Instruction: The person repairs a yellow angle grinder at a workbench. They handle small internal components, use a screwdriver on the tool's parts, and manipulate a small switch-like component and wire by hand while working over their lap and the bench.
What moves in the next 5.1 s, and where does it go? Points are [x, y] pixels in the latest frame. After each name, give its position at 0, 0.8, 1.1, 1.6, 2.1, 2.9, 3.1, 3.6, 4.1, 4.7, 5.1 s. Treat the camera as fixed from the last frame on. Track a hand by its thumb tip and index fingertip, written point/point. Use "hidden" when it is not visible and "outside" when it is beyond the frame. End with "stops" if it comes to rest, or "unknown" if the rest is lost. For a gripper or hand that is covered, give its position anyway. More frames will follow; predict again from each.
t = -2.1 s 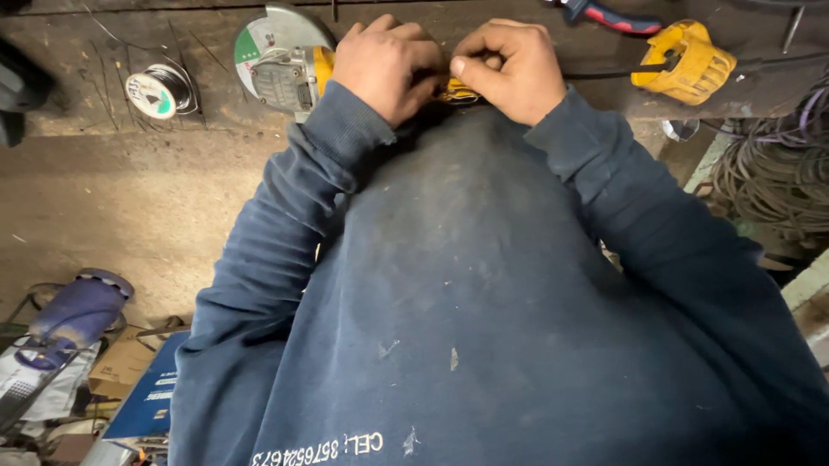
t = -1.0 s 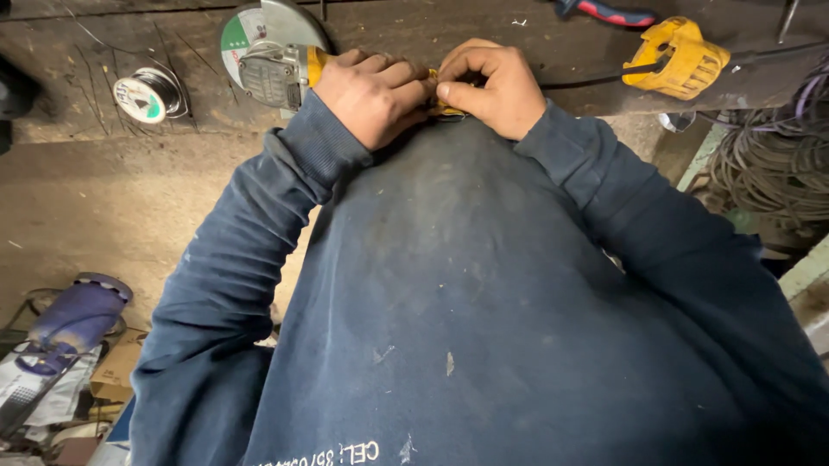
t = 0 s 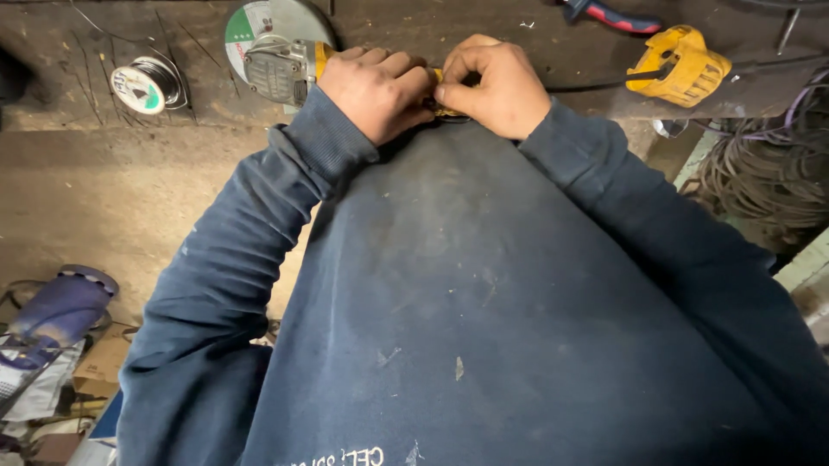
yellow angle grinder: [347, 73] [342, 75] [341, 73] [338, 72] [346, 76] [370, 72] [366, 75] [358, 79] [371, 62] [368, 71] [355, 92]
left hand: [427, 117]/[422, 81] [426, 116]/[417, 84] [428, 113]/[417, 84] [430, 107]/[415, 83] [431, 103]/[419, 75] [412, 116]/[408, 46] [414, 115]/[400, 53] [412, 117]/[400, 51] [344, 98]/[307, 20] [253, 12]/outside [271, 81]/outside
right hand: [443, 94]/[451, 89] [441, 97]/[452, 88] [440, 97]/[451, 89] [440, 93]/[450, 87] [443, 92]/[450, 79] [461, 86]/[446, 80] [462, 90]/[447, 83] [456, 97]/[439, 90] [581, 82]/[587, 66] [469, 122]/[477, 52] [462, 114]/[461, 57]

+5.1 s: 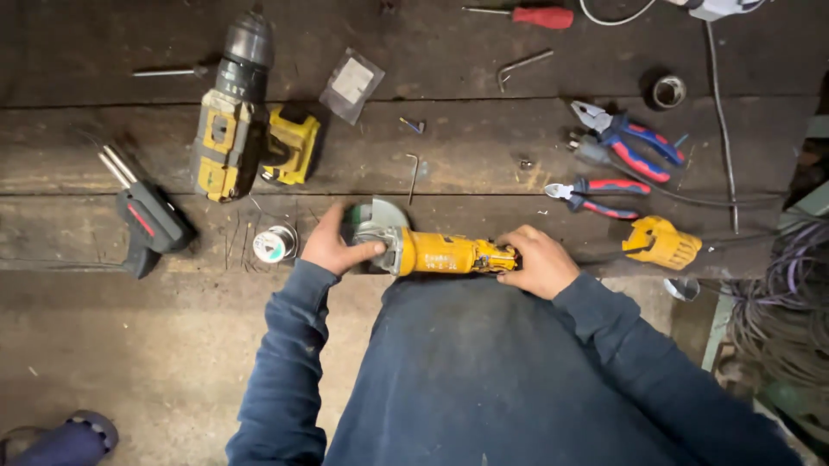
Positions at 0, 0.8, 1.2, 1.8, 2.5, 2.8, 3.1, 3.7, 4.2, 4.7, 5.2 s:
yellow angle grinder: [430, 252] [436, 258] [436, 230] [440, 238] [444, 228] stops
small metal brush holder: [526, 163] [526, 163] [526, 163] [526, 163] [526, 163] [526, 163] [504, 192] [508, 245] [497, 252] [492, 256] [499, 264]
left hand: [379, 244]/[354, 199] [384, 283]/[372, 211] [377, 246]/[369, 219] [404, 245]/[396, 222] [404, 263]/[401, 257] [410, 267]/[406, 252] [458, 254]/[458, 236] [505, 267]/[504, 242] [502, 273]/[496, 249] [495, 277]/[488, 259] [486, 272]/[491, 259]
right hand: [502, 274]/[500, 238] [516, 268]/[511, 234] [527, 243]/[522, 212] [500, 258]/[512, 222] [516, 246]/[524, 215] [534, 191]/[537, 170] [509, 206]/[510, 188] [520, 262]/[531, 244] [514, 264]/[515, 250] [514, 281]/[513, 272] [510, 297]/[515, 281]

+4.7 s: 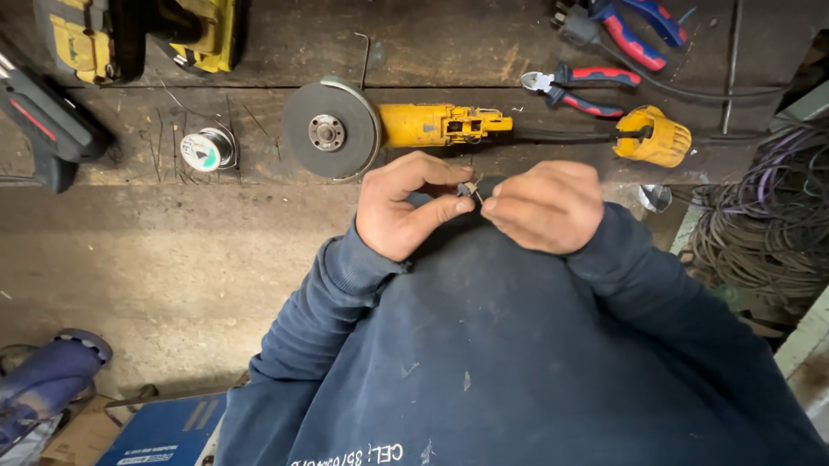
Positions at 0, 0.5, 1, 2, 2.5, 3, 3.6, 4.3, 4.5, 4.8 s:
small metal brush holder: [468, 189] [475, 205] [472, 210] [476, 198] [471, 195] [466, 199] [468, 201] [461, 208] [456, 206] [450, 203]
left hand: [467, 206]/[457, 182] [456, 199]/[463, 184] [460, 210]/[463, 194] [471, 216]/[469, 192] [468, 211]/[471, 186] [455, 205]/[463, 187] [466, 213]/[466, 191] [468, 227]/[464, 201] [463, 220]/[460, 199] [459, 217]/[455, 195]
right hand: [488, 206]/[490, 200] [485, 228]/[493, 212] [479, 216]/[488, 200] [490, 188]/[502, 181] [488, 195]/[502, 185] [488, 193]/[498, 186] [486, 188]/[503, 187] [485, 202]/[498, 195] [487, 200]/[499, 193] [484, 208]/[487, 189]

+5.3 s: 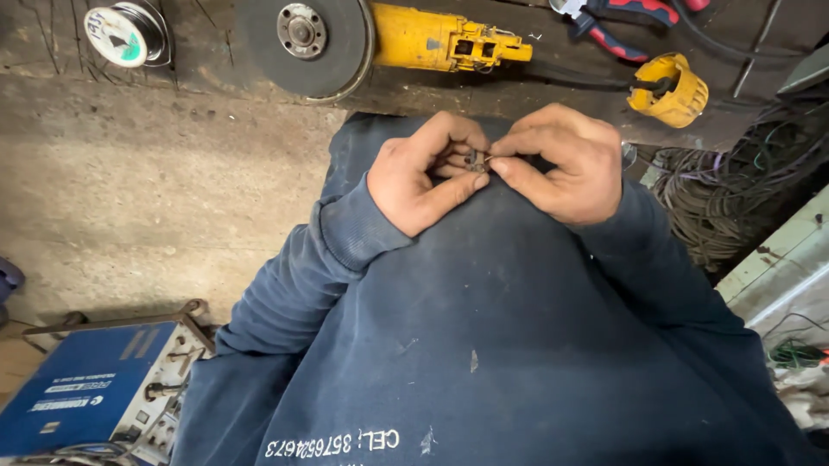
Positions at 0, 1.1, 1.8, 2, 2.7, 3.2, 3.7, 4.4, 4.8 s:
small metal brush holder: [477, 160] [481, 154] [487, 148] [489, 148] [491, 149] [488, 176] [476, 192] stops
left hand: [481, 178]/[478, 138] [479, 168]/[472, 147] [485, 165]/[472, 148] [488, 165]/[476, 148] [480, 164]/[484, 152] [476, 174]/[471, 159] [457, 189]/[447, 177] [476, 202]/[474, 179] [465, 207]/[473, 171]
right hand: [496, 159]/[499, 142] [496, 157]/[507, 145] [495, 153]/[509, 142] [499, 152]/[514, 142] [496, 161]/[506, 146] [500, 183]/[507, 143] [496, 185]/[500, 170] [486, 194]/[499, 179] [497, 190]/[509, 174]

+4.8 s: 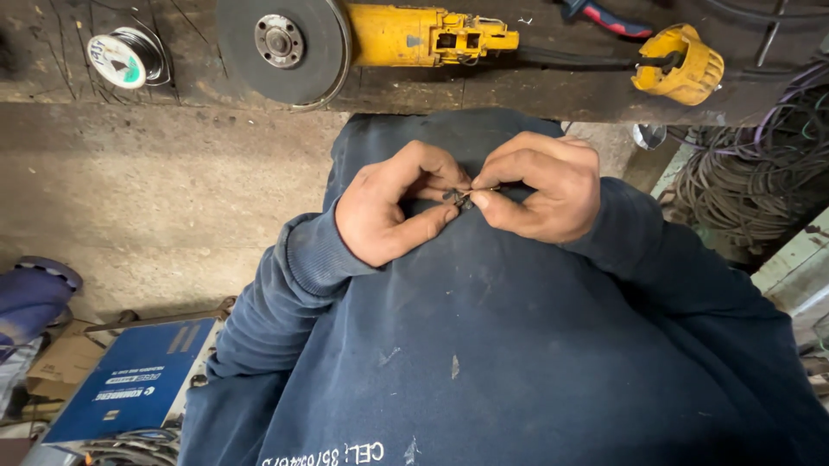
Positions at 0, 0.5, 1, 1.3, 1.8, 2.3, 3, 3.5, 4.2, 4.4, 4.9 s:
small metal brush holder: [460, 199] [459, 206] [455, 194] [452, 185] [438, 165] [423, 180] [370, 179] [348, 167] [409, 175] [409, 177] [415, 194]
carbon brush with copper wire: [468, 194] [492, 197] outside outside outside outside hidden hidden hidden hidden hidden
L-shaped hex key: hidden hidden hidden outside outside outside hidden hidden [433, 168] [420, 180] [412, 203]
left hand: [447, 213]/[451, 176] [443, 217]/[454, 190] [441, 214]/[458, 202] [437, 202]/[443, 187] [432, 181]/[429, 154] [414, 189]/[438, 161] [376, 200]/[376, 162] [357, 187]/[353, 148] [412, 195]/[418, 156] [412, 196]/[415, 156] [415, 215]/[425, 178]
right hand: [478, 192]/[489, 175] [503, 189]/[508, 176] outside outside [537, 58]/[532, 36] outside outside unknown

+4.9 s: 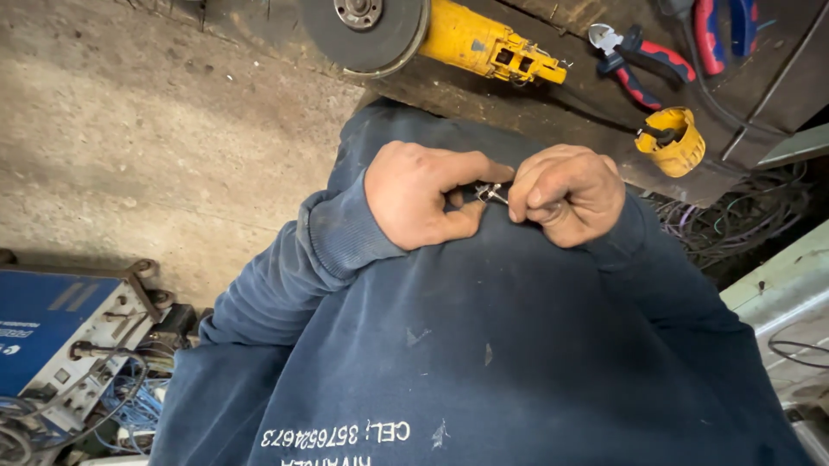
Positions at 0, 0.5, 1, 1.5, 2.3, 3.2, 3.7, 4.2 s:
small metal brush holder: [486, 192] [484, 199] [487, 203] [490, 199] [493, 199] [488, 201] [486, 210] [489, 221]
L-shaped hex key: [503, 199] [498, 191] [501, 147] [592, 166] [518, 207] [516, 186] [531, 193] [519, 228]
left hand: [479, 211]/[501, 180] [480, 218]/[480, 196] [485, 222]/[496, 191] [481, 218]/[505, 186] [486, 216]/[509, 184] [487, 219]/[493, 201] [485, 234]/[494, 203] [497, 250]/[479, 210]
right hand: [521, 211]/[539, 194] [518, 174]/[524, 158] [506, 141]/[502, 132] [605, 165]/[595, 150] [517, 219]/[530, 199] [515, 193]/[526, 174] [518, 202]/[531, 178] [502, 228]/[528, 207]

